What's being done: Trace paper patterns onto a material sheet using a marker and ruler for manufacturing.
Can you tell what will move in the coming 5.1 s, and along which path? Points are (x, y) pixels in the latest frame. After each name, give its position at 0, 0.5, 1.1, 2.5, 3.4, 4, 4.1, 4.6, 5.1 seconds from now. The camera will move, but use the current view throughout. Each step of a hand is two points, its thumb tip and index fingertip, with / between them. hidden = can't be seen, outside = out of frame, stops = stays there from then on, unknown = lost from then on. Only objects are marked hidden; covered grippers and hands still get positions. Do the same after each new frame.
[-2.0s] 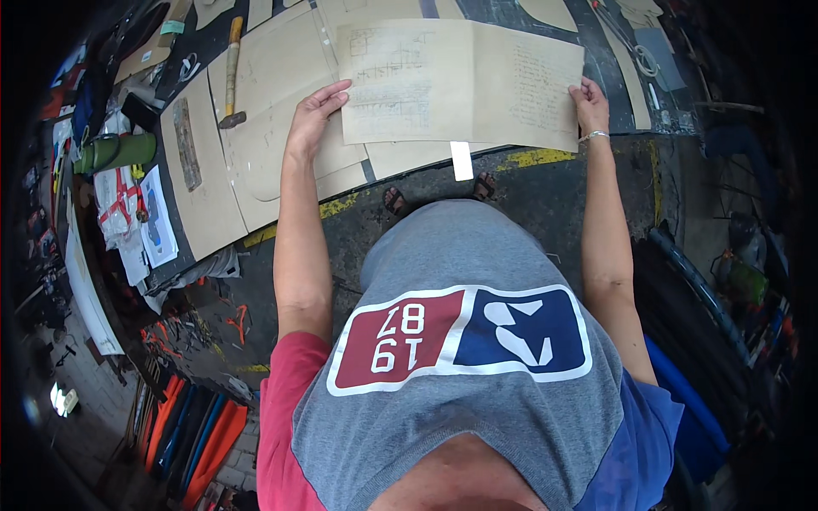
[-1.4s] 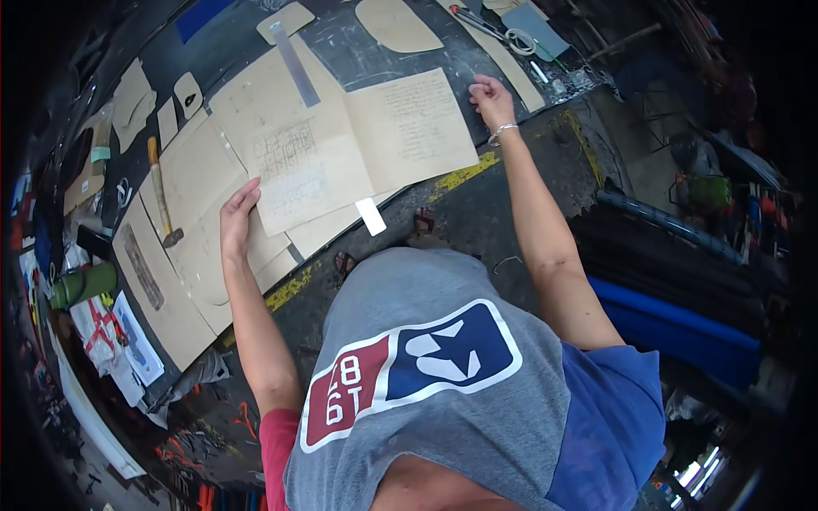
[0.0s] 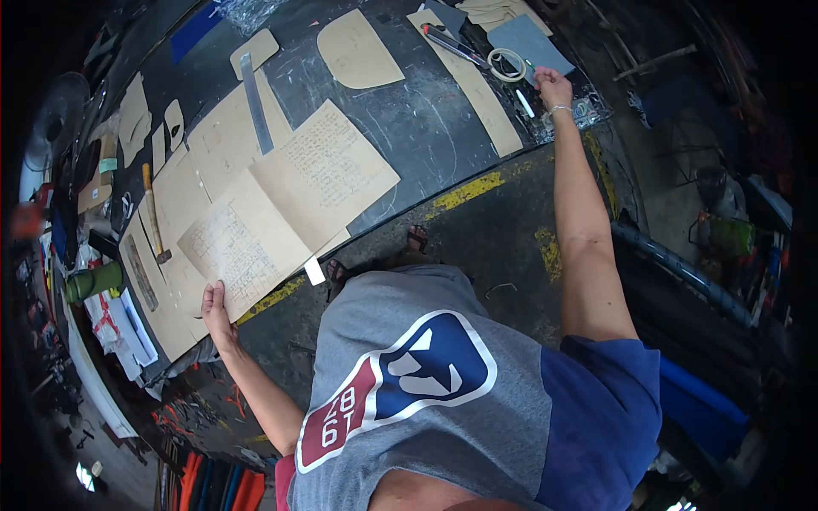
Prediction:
folded tan paper sheet with handwritten notes and diagrams: (285, 212) (295, 214) (259, 242) (197, 428) (160, 408) (140, 386) (141, 382) (264, 309) (425, 161)
small white eraser with blue sleeve: hidden hidden hidden hidden (150, 195) (164, 236) (200, 242) (376, 310) (418, 327)
left hand: (221, 283)/(223, 275) (236, 290)/(238, 283) (223, 324)/(224, 316) (156, 371)/(158, 367) (137, 375)/(139, 372) (120, 323)/(123, 316) (120, 323)/(122, 315) (185, 213)/(186, 194) (321, 103)/(326, 94)
right hand: (538, 71)/(537, 68) (530, 72)/(528, 68) (413, 130)/(409, 125) (151, 247)/(156, 245) (147, 199)/(150, 191) (161, 228)/(160, 228) (196, 236)/(196, 227) (372, 311)/(375, 296) (425, 320)/(426, 309)

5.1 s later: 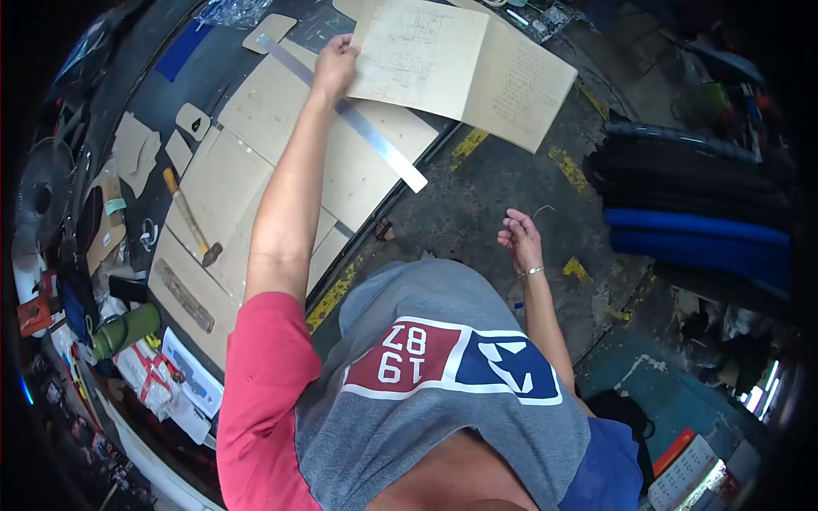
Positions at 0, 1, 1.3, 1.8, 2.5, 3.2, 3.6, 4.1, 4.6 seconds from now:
folded tan paper sheet with handwritten notes and diagrams: (469, 69) (449, 48) (440, 33) (445, 49) (444, 52) (442, 53) (453, 49) stops
small white eraser with blue sleeve: (511, 230) (488, 117) (482, 114) (474, 69) (454, 78) (460, 53) (461, 69) (462, 79) (456, 84)
left hand: (363, 43)/(361, 39) (355, 57)/(353, 55) (371, 88)/(345, 74) (401, 107)/(377, 90) (434, 116)/(382, 90) (394, 107)/(377, 89) (404, 104)/(385, 88) (442, 119)/(397, 82) (421, 116)/(401, 75)
right hand: (516, 219)/(512, 210) (495, 116)/(481, 109) (485, 116)/(473, 107) (476, 72)/(469, 60) (458, 81)/(451, 71) (461, 54)/(456, 43) (465, 71)/(458, 59) (464, 82)/(458, 72) (458, 87)/(453, 77)

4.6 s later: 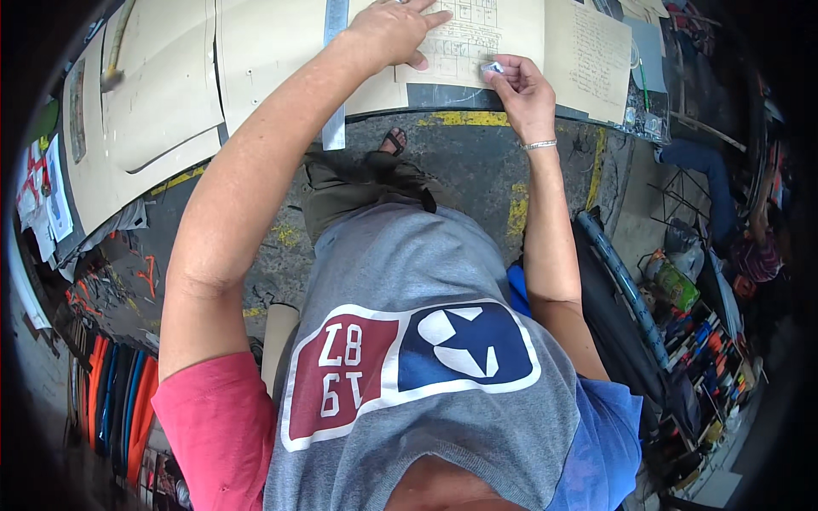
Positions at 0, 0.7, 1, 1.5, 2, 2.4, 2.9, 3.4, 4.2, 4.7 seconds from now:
small white eraser with blue sleeve: (492, 69) (500, 72) (504, 71) (519, 75) (506, 67) (503, 75) (502, 72) (514, 73) (491, 71) (503, 61)
left hand: (420, 66)/(448, 10) (402, 65)/(447, 6) (409, 60)/(446, 9) (437, 39)/(455, 17) (414, 53)/(443, 6) (399, 64)/(436, 3) (434, 72)/(455, 11) (451, 72)/(477, 10) (446, 76)/(472, 11) (448, 68)/(469, 4)
right hand: (491, 74)/(498, 61) (501, 75)/(504, 63) (505, 75)/(508, 60) (524, 74)/(525, 62) (508, 73)/(511, 60) (504, 80)/(509, 68) (503, 78)/(508, 64) (513, 76)/(520, 64) (489, 75)/(496, 67) (502, 67)/(510, 53)

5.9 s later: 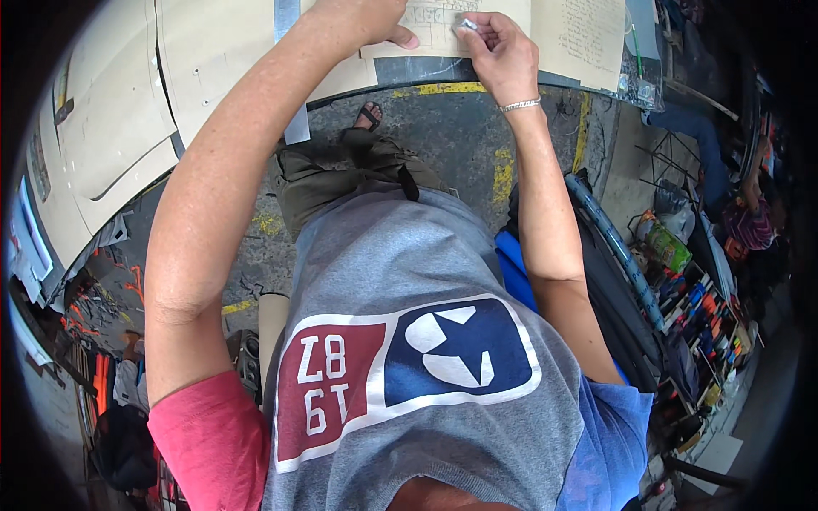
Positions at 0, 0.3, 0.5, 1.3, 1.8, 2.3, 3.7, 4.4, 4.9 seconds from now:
small white eraser with blue sleeve: (467, 24) (464, 37) (461, 34) (455, 42) (455, 34) (455, 21) (442, 41) (446, 29) (445, 43)
left hand: (428, 46)/outside (430, 48)/outside (407, 44)/outside (407, 46)/outside unknown
right hand: (465, 29)/(471, 19) (462, 41)/(468, 29) (458, 38)/(465, 27) (455, 45)/(463, 33) (450, 37)/(458, 25) (454, 26)/(461, 16) (439, 43)/(447, 31) (442, 32)/(452, 21) (444, 45)/(446, 30)

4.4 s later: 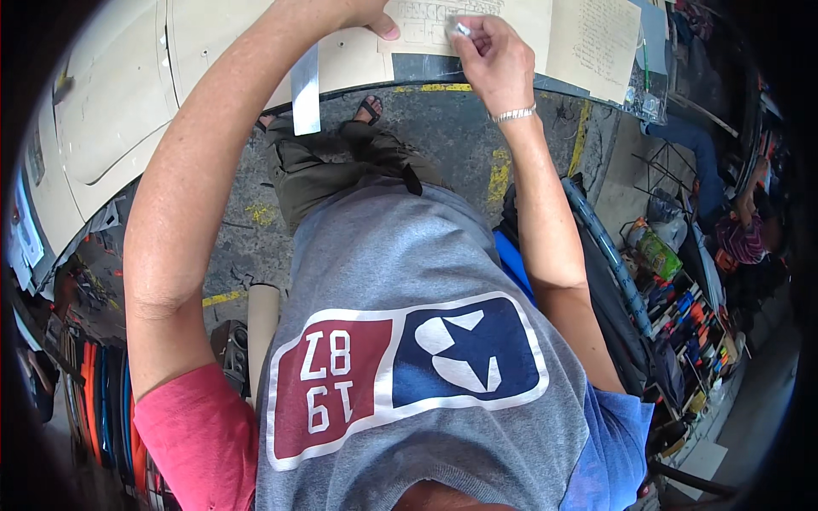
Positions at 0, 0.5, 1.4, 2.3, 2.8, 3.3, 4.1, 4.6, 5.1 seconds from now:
small white eraser with blue sleeve: (461, 29) (460, 42) (435, 39) (434, 17) (464, 25) (439, 25) (448, 28) (443, 33) (417, 20)
right hand: (458, 32)/(469, 22) (459, 45)/(462, 30) (443, 46)/(439, 30) (447, 24)/(440, 13) (473, 30)/(468, 21) (435, 33)/(435, 17) (460, 35)/(456, 24) (443, 41)/(443, 27) (431, 24)/(427, 17)

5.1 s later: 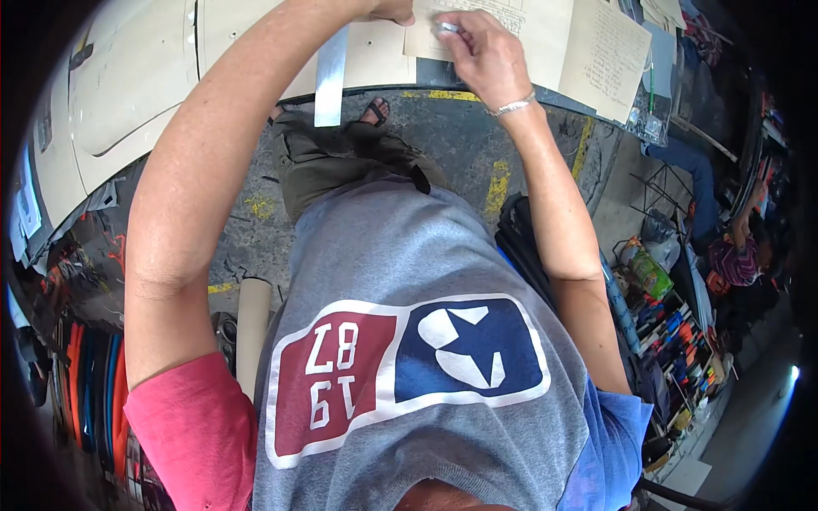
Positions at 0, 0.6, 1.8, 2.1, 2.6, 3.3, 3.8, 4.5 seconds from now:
folded tan paper sheet with handwritten notes and diagrams: (560, 34) (560, 34) (560, 34) (560, 34) (560, 34) (575, 42) (596, 72) (589, 69)
small white eraser with blue sleeve: (447, 27) (438, 22) (437, 39) (445, 24) (441, 42) (534, 36) (537, 30) (528, 29)
right hand: (460, 32)/(458, 24) (453, 26)/(447, 15) (446, 48)/(442, 33) (455, 27)/(452, 18) (451, 38)/(450, 30) (537, 37)/(539, 30) (536, 33)/(533, 30) (530, 30)/(529, 25)

